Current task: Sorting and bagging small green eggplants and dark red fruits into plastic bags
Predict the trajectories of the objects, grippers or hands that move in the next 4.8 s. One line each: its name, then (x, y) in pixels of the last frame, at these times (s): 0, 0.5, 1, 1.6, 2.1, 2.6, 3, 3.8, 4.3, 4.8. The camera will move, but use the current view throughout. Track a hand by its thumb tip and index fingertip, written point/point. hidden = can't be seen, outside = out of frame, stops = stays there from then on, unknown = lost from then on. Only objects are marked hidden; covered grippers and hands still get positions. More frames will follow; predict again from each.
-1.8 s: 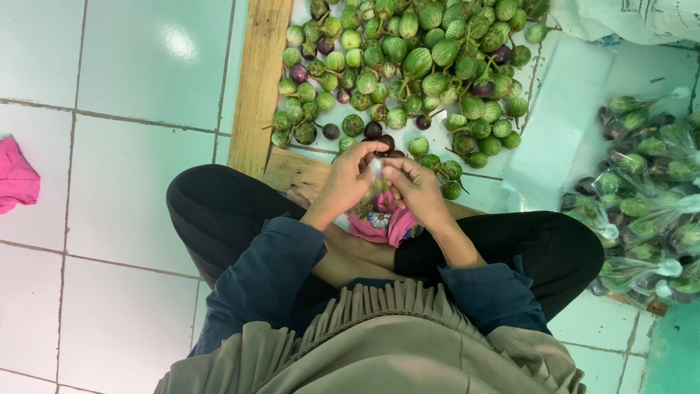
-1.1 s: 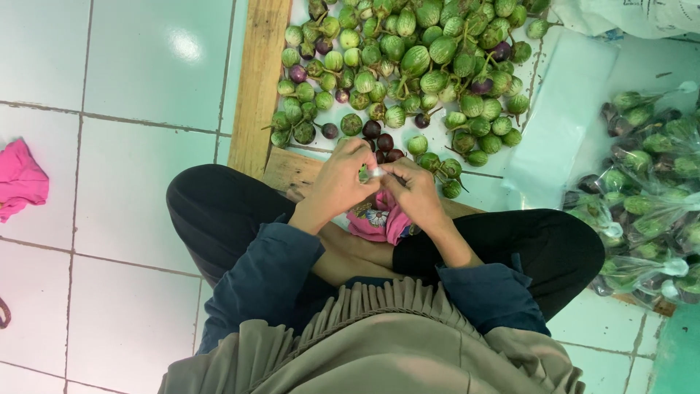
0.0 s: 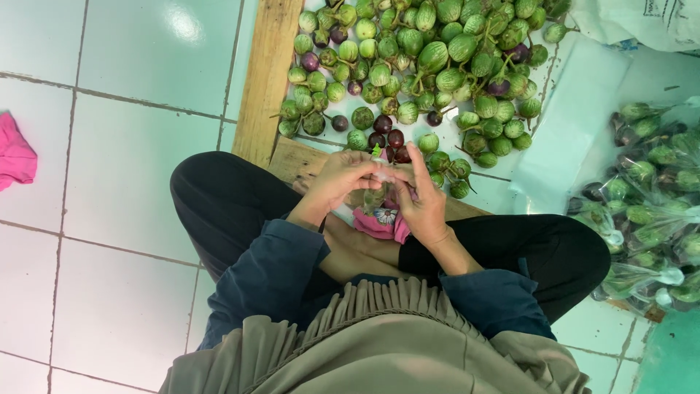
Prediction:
filled clear bag of eggplants: (375, 193) (378, 193) (381, 194) (427, 182) (693, 262) outside outside (697, 289) stops
pink patterned cloth: (382, 220) (382, 220) (382, 220) (382, 220) (382, 220) (382, 220) (382, 220) (382, 220) (399, 204) (393, 201)
dark red fruit: (402, 154) (402, 154) (402, 154) (402, 154) (402, 154) (402, 154) (402, 154) (404, 147) (404, 142) (354, 147)
left hand: (380, 167)/(380, 167) (386, 176)/(391, 170) (391, 175)/(391, 165) (428, 166)/(437, 163) (660, 267)/outside (610, 269)/(644, 262) (610, 296)/(631, 253) (403, 160)/(411, 150) (406, 153)/(409, 135) (364, 152)/(363, 139)
right hand: (395, 180)/(412, 144) (388, 176)/(390, 163) (393, 170)/(391, 165) (427, 170)/(436, 157) outside outside outside (449, 199)/(460, 210) (396, 212)/(425, 212) (416, 217)/(418, 228)

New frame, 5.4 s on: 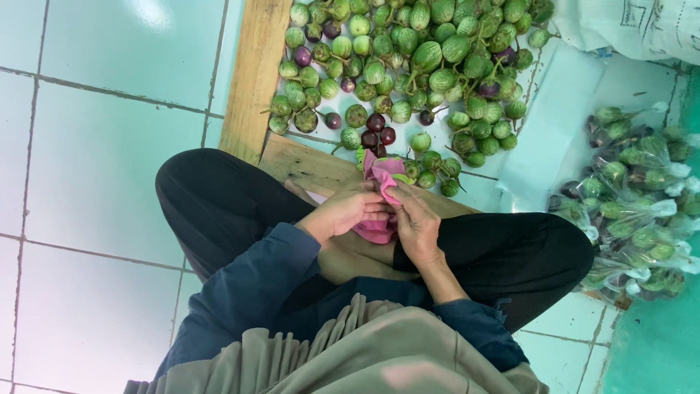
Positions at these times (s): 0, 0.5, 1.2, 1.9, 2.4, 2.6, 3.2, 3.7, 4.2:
pink patterned cloth: (381, 197) (388, 201) (387, 200) (382, 218) (376, 212) stops
dark red fruit: (373, 170) (388, 186) (389, 205) (391, 200) (389, 202) (388, 202) (386, 203) hidden hidden
left hand: (388, 197)/(391, 189) (388, 178)/(388, 173) (393, 198)/(393, 203) (394, 198)/(395, 184) (384, 191)/(387, 185) (387, 191)/(390, 187) (389, 189)/(393, 195) (385, 182)/(391, 194) (376, 186)/(385, 186)
right hand: (390, 200)/(385, 191) (420, 197)/(413, 180) (405, 194)/(404, 184) (405, 192)/(404, 187) (379, 201)/(396, 189) (390, 199)/(398, 193) (399, 198)/(403, 196) (382, 201)/(395, 195) (370, 211)/(386, 185)

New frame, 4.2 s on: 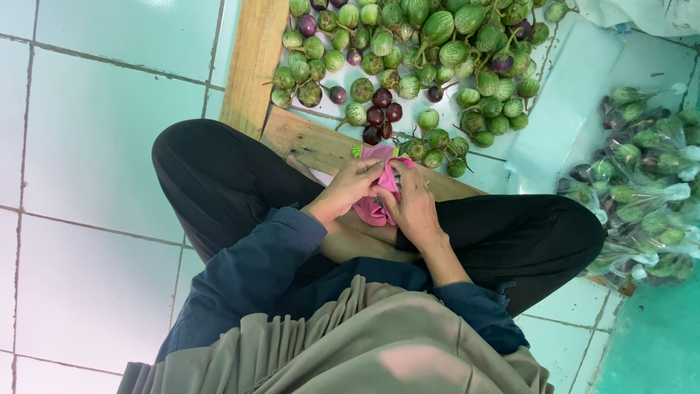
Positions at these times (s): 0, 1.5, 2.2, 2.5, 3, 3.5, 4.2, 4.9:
pink patterned cloth: (381, 189) (388, 194) (391, 197) (394, 198) (397, 181) stops
dark red fruit: hidden (396, 174) (395, 181) (397, 175) (436, 163) (575, 153) (559, 152) (587, 154)
left hand: (381, 165)/(390, 165) (399, 171)/(403, 160) (402, 190)/(402, 171) (405, 180)/(401, 165) (427, 169)/(435, 148) (522, 167)/(545, 145) (494, 165)/(494, 164) (512, 156)/(502, 158)
right hand: (374, 190)/(392, 162) (413, 171)/(414, 176) (415, 171)/(410, 177) (418, 162)/(412, 171) (428, 165)/(437, 140) (577, 147)/(580, 134) (551, 153)/(547, 141) (576, 151)/(574, 137)

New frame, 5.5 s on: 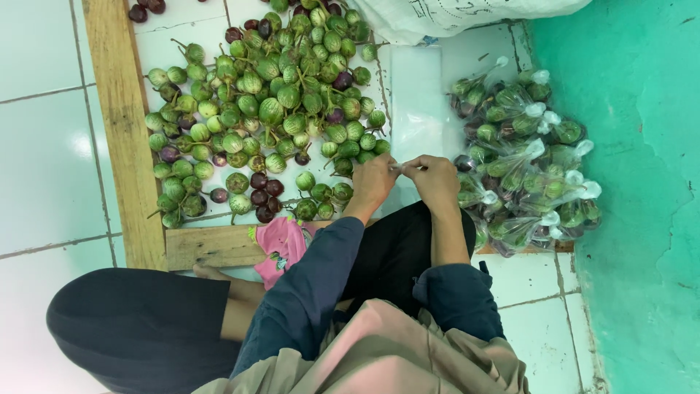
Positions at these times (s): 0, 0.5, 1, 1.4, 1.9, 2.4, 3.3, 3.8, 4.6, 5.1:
dark red fruit: hidden hidden hidden hidden hidden hidden (259, 167) (255, 175) (218, 207) (199, 224)
clear plastic bag: (418, 137) (473, 141) (379, 190) (333, 295) (332, 219) (252, 240) (201, 189) (209, 193) (173, 196) (199, 193)
left hand: (399, 170)/(394, 169) (405, 167)/(404, 166) (397, 150)/(397, 141) (397, 134)/(401, 128) (267, 178)/(296, 226) (235, 193)/(251, 191) (192, 204)/(191, 200) (204, 208)/(204, 208) (114, 194)/(128, 186) (81, 171)/(106, 157)
right hand: (409, 170)/(405, 168) (474, 161)/(476, 160) (361, 247)/(360, 245) (334, 304)/(332, 301) (346, 252)/(347, 245) (264, 326)/(255, 317) (203, 199)/(173, 179) (199, 208)/(166, 185) (156, 180)/(99, 182) (203, 172)/(177, 166)

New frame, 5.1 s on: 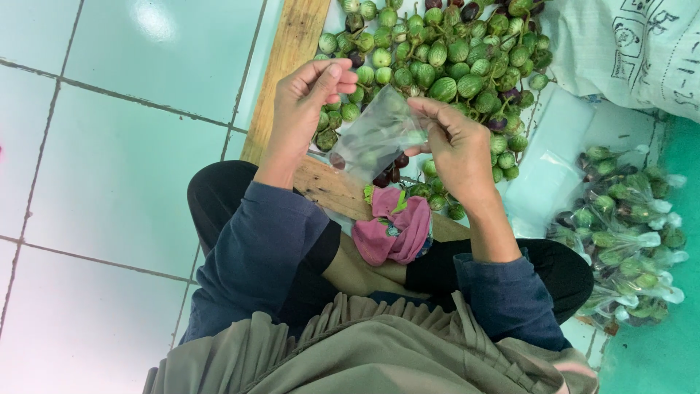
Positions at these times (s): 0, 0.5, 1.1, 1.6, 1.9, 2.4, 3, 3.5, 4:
pink patterned cloth: (394, 228) (394, 228) (398, 226) (400, 234) (406, 237) (414, 230) (416, 234) stops
clear plastic bag: (377, 136) (407, 122) stops
small green eggplant: hidden hidden (357, 109) (386, 183) (400, 219) (427, 204) (428, 212) (434, 214) (427, 205)
left hand: (338, 68)/(351, 66) (337, 115)/(329, 111) (371, 122)/(351, 108) (420, 207)/(408, 211) (422, 206)/(414, 208) (432, 211)/(428, 203) (427, 226)/(434, 205) (431, 227)/(444, 206) (436, 214)/(441, 192)
right hand: (430, 124)/(411, 107) (466, 173)/(459, 164) (426, 212)/(426, 220) (418, 219)/(420, 193) (435, 212)/(427, 197) (447, 201)/(449, 196) (443, 199)/(441, 198) (448, 204)/(447, 201) (439, 206)/(441, 201)

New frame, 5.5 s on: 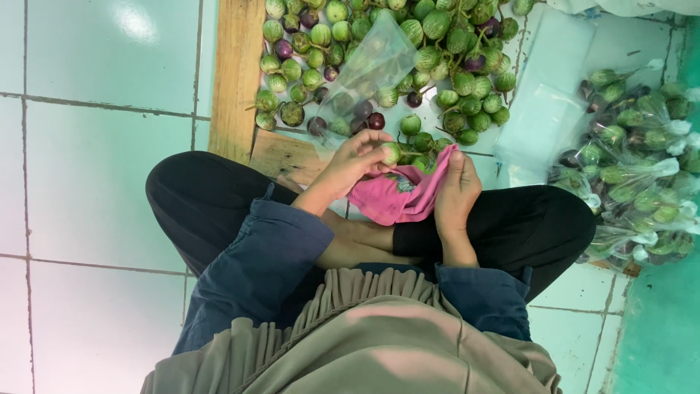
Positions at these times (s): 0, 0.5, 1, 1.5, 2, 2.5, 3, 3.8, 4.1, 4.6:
pink patterned cloth: (401, 193) (391, 199) (386, 199) (386, 191) (386, 191) (386, 191) (386, 191) (386, 194) (383, 192) (391, 185)
clear plastic bag: (364, 79) (364, 79) (364, 79) (385, 55) (386, 67) (355, 76) (307, 93) (343, 63) stops
small green eggplant: (389, 154) (397, 173) (397, 162) (432, 110) (434, 44) (373, 60) (321, 64) (322, 114) stops
small pale green eggplant: (270, 63) (270, 63) (270, 63) (270, 63) (270, 63) (270, 63) (271, 65) (271, 67) (271, 68) (359, 138)
left hand: (387, 150)/(391, 139) (407, 168)/(407, 161) (401, 149)/(403, 152) (380, 57)/(408, 42) (384, 41)/(390, 39) (355, 65)/(348, 66) (295, 76)/(292, 77) (277, 90)/(279, 90) (287, 91)/(274, 80) (363, 139)/(363, 128)
right hand: (456, 154)/(440, 158) (411, 168)/(409, 167) (423, 158)/(423, 139) (455, 100)/(446, 99) (461, 35)/(455, 32) (381, 41)/(386, 43) (346, 71)/(330, 62) (414, 167)/(424, 158) (400, 171)/(405, 163) (434, 158)/(423, 160)

